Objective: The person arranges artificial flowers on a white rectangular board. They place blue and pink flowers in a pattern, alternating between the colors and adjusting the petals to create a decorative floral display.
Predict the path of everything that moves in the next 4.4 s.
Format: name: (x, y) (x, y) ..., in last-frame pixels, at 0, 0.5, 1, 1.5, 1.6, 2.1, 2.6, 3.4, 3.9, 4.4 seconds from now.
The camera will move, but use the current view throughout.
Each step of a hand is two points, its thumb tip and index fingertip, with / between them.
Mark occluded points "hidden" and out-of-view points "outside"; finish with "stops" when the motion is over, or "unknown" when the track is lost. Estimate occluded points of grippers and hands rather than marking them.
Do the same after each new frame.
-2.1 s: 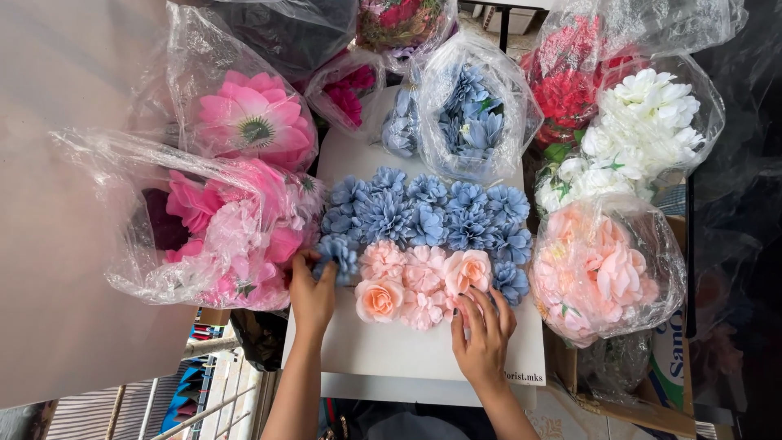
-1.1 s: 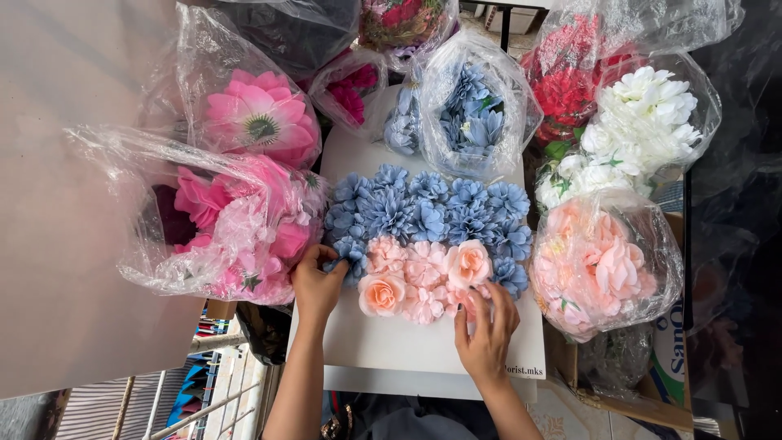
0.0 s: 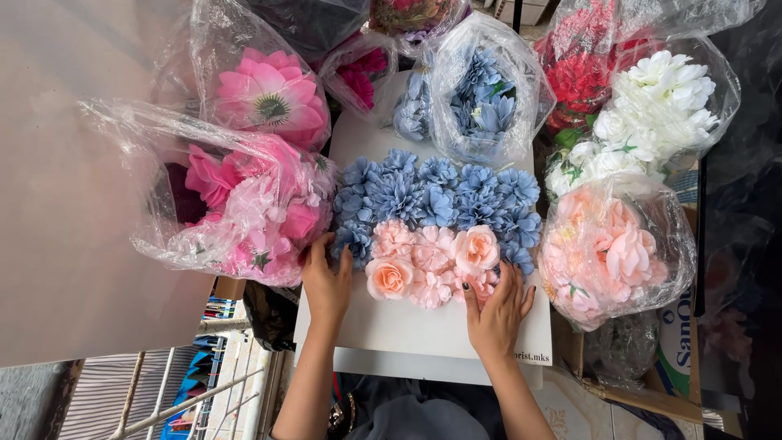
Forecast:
left hand: (344, 248)/(332, 236) (335, 238)/(336, 229) (337, 254)/(338, 231) (337, 255)/(341, 228) (342, 254)/(339, 229) (346, 270)/(353, 247) (348, 268)/(354, 254) (352, 266)/(344, 247) stops
right hand: (467, 289)/(503, 265) (465, 290)/(499, 266) (463, 289)/(497, 265) (463, 289)/(497, 266) (464, 290)/(497, 267) (462, 290)/(496, 268) (465, 287)/(490, 262) (446, 206)/(440, 184) (437, 197)/(444, 192) (448, 208)/(451, 198)

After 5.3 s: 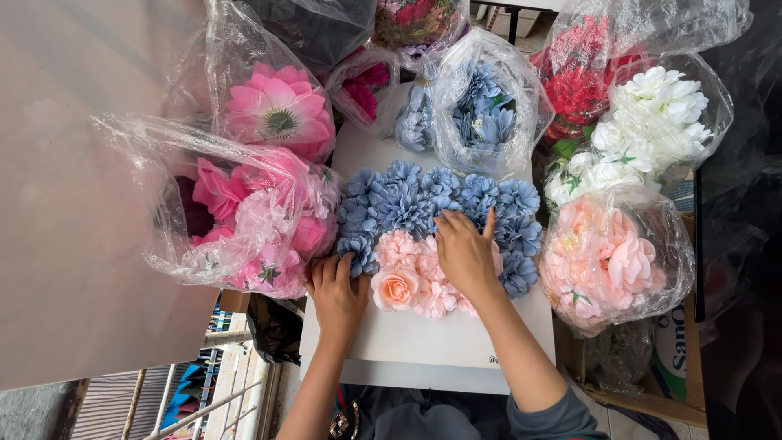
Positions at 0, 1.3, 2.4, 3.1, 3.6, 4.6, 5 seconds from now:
large spiky blue dahlia: (401, 207) (401, 207) (401, 207) (401, 207) (401, 207) (406, 211) (440, 197)
left hand: (360, 276)/(350, 256) (362, 273)/(354, 258) (399, 304)/(392, 286) (396, 312)/(396, 286) (394, 310)/(400, 282) (402, 304)/(399, 288) (393, 292)/(387, 280)
right hand: (438, 235)/(436, 223) (423, 240)/(441, 216) (499, 304)/(498, 291) (515, 326)/(508, 317) (515, 325)/(507, 316) (429, 224)/(422, 217) (466, 212)/(465, 200)

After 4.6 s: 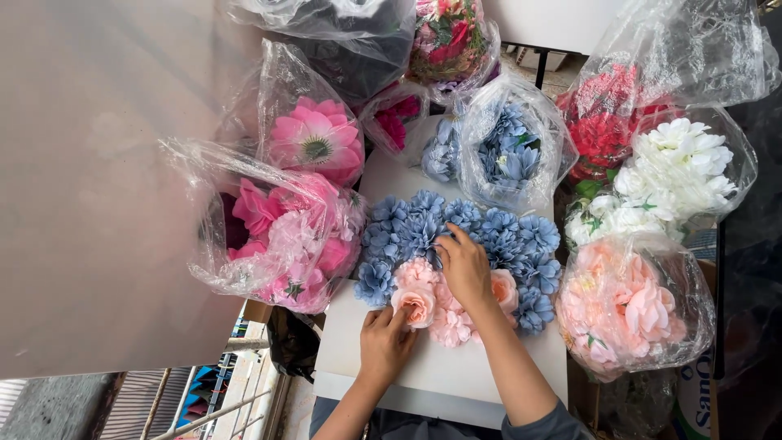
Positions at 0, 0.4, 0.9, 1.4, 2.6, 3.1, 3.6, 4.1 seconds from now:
peach rose: (413, 306) (399, 297) (426, 230) (426, 231) stops
large spiky blue dahlia: (423, 235) (457, 223) (513, 236) (512, 238) (372, 283) (371, 286) (377, 289) (403, 290)
ruffled light pink flower: (415, 274) (415, 274) hidden hidden (414, 273) (416, 265) (411, 263) (437, 252)
left hand: (412, 325)/(411, 309) (404, 312)/(399, 300) (423, 246)/(422, 249) (445, 249)/(417, 236) (381, 302)/(364, 282) (383, 307)/(366, 289) (388, 308)/(374, 296) (408, 309)/(402, 298)
right hand: (444, 250)/(437, 242) (480, 241)/(480, 230) (538, 258)/(537, 254) (535, 261)/(535, 261) (418, 301)/(417, 281) (427, 277)/(423, 279) (425, 277)/(417, 278) (449, 271)/(452, 276)

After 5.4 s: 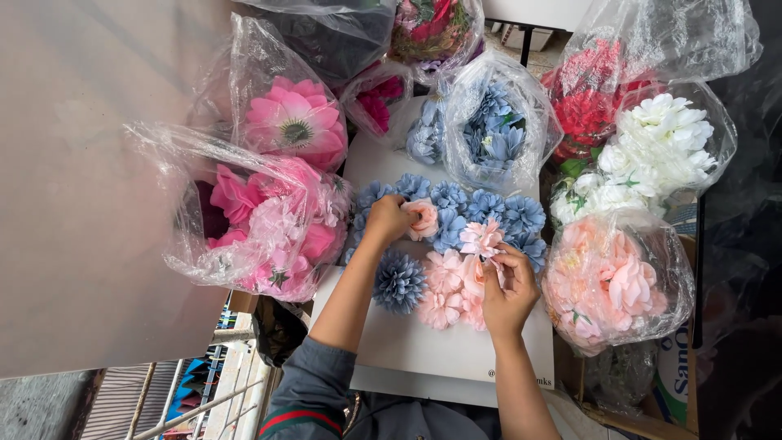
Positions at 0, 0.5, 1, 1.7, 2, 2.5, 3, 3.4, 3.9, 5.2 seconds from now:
peach rose: (420, 219) (408, 231) stops
peach rose: (481, 274) (481, 274) (481, 274) (481, 274) (481, 274) (481, 274) (490, 271) (491, 273) (471, 242) (497, 228)
large spiky blue dahlia: (489, 232) (489, 232) (489, 232) (489, 232) (489, 232) (489, 232) (493, 232) (494, 230) (525, 225) (521, 293)
ruffled light pink flower: (481, 238) (464, 231) (421, 202) (410, 209) stops
left hand: (417, 216)/(407, 209) (395, 230)/(398, 226) (397, 239)/(395, 226) (381, 232)/(381, 226) (394, 237)/(395, 228) (491, 281)/(472, 266) (487, 281)/(476, 269) (485, 281)/(475, 271) (466, 250)/(459, 241) (512, 268)/(512, 248)
right hand: (488, 259)/(495, 261) (473, 253)/(477, 251) (431, 217)/(424, 213) (419, 226)/(407, 224) (493, 249)/(481, 230) (493, 250)/(512, 238) (498, 247)/(503, 239) (501, 246)/(505, 242) (536, 243)/(535, 246) (541, 308)/(538, 304)

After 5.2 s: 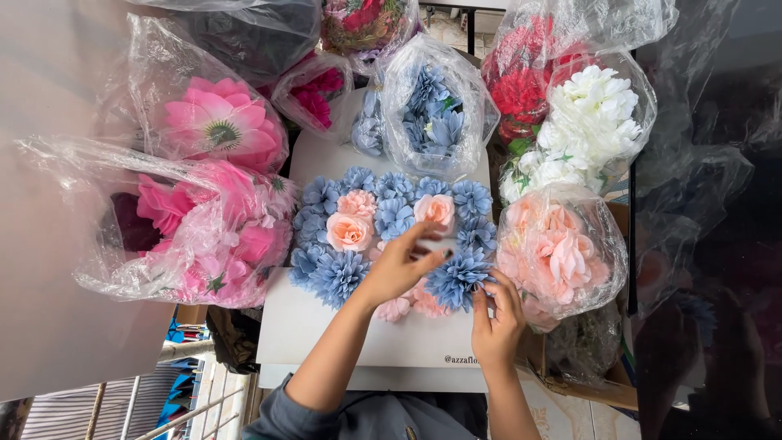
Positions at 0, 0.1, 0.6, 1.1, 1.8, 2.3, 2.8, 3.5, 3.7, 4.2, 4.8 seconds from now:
peach rose: (434, 214) (434, 214) (434, 214) (434, 214) (434, 214) (434, 214) (434, 214) (437, 215) (452, 205) (442, 235) (434, 246)
large spiky blue dahlia: (459, 277) (450, 273) (408, 260) (429, 281) (441, 288) (434, 284) (429, 292) stops
ruffled light pink flower: (430, 301) (430, 301) (430, 301) (484, 274) (489, 276) (489, 277) (465, 273) (379, 254) (372, 251) (377, 250) (384, 247)
left hand: (446, 254)/(448, 234) (444, 294)/(448, 256) (406, 278)/(397, 246) (425, 293)/(426, 267) (430, 299)/(432, 285) (424, 306)/(427, 259) (419, 282)/(414, 260) (375, 269)/(378, 256) (369, 264)/(372, 251) (374, 264)/(377, 253) (382, 259)/(384, 250)
right hand: (481, 291)/(478, 287) (469, 288)/(469, 286) (439, 301)/(451, 283) (502, 286)/(505, 287) (508, 287)/(507, 289) (510, 286)/(508, 290) (476, 285)/(484, 283) (445, 232)/(442, 226) (453, 225)/(458, 215) (449, 258)/(450, 250) (443, 272)/(442, 264)

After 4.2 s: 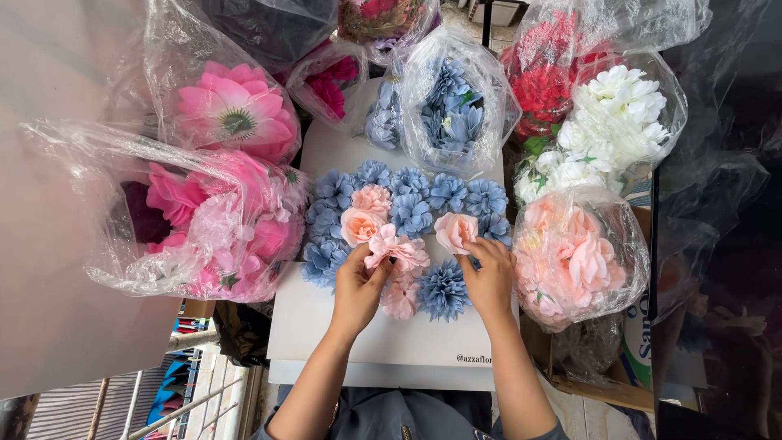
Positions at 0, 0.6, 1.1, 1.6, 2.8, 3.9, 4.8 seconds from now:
ruffled light pink flower: (392, 247) (399, 244) (454, 207) (455, 214) (448, 211) stops
left hand: (389, 261)/(393, 249) (397, 257)/(399, 247) (442, 205)/(441, 202) (442, 208)/(436, 209) (409, 276)/(409, 261) (377, 257)/(380, 245) (365, 257)/(368, 243)
right hand: (462, 256)/(463, 248) (456, 270)/(455, 263) (458, 258)/(456, 252) (462, 260)/(456, 255) (492, 257)/(483, 234) (506, 274)/(500, 243) (492, 238)/(485, 220)

